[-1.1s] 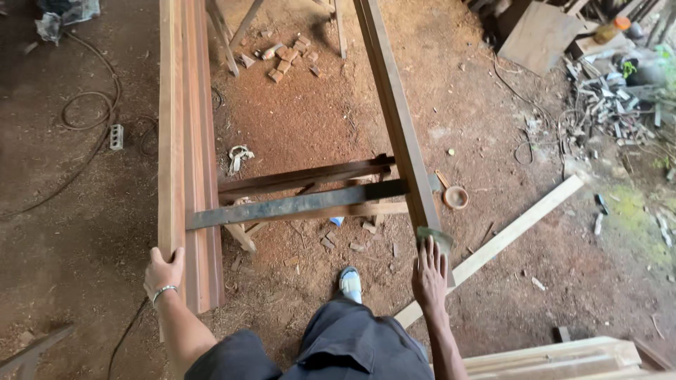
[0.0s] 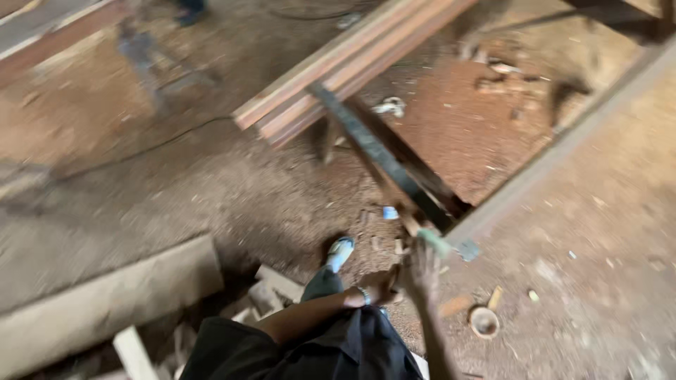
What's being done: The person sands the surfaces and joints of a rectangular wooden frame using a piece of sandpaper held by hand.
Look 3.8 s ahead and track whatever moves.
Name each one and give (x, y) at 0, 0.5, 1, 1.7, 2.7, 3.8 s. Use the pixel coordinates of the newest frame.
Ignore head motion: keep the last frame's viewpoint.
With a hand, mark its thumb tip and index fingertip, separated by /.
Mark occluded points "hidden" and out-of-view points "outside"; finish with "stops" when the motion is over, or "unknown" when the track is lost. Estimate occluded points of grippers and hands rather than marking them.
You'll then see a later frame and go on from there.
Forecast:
pale green sandpaper: (433, 242) (457, 241) (451, 257) (424, 229) (427, 205) (402, 230)
left hand: (404, 294)/(398, 271) (419, 292)/(409, 273) (416, 296)/(406, 275) (392, 274)/(389, 252) (370, 275)/(357, 262) (377, 282)/(368, 267)
right hand: (411, 258)/(417, 240) (424, 252)/(440, 231) (418, 261)/(437, 243) (398, 251)/(401, 230) (423, 211)/(429, 203) (387, 248)/(383, 237)

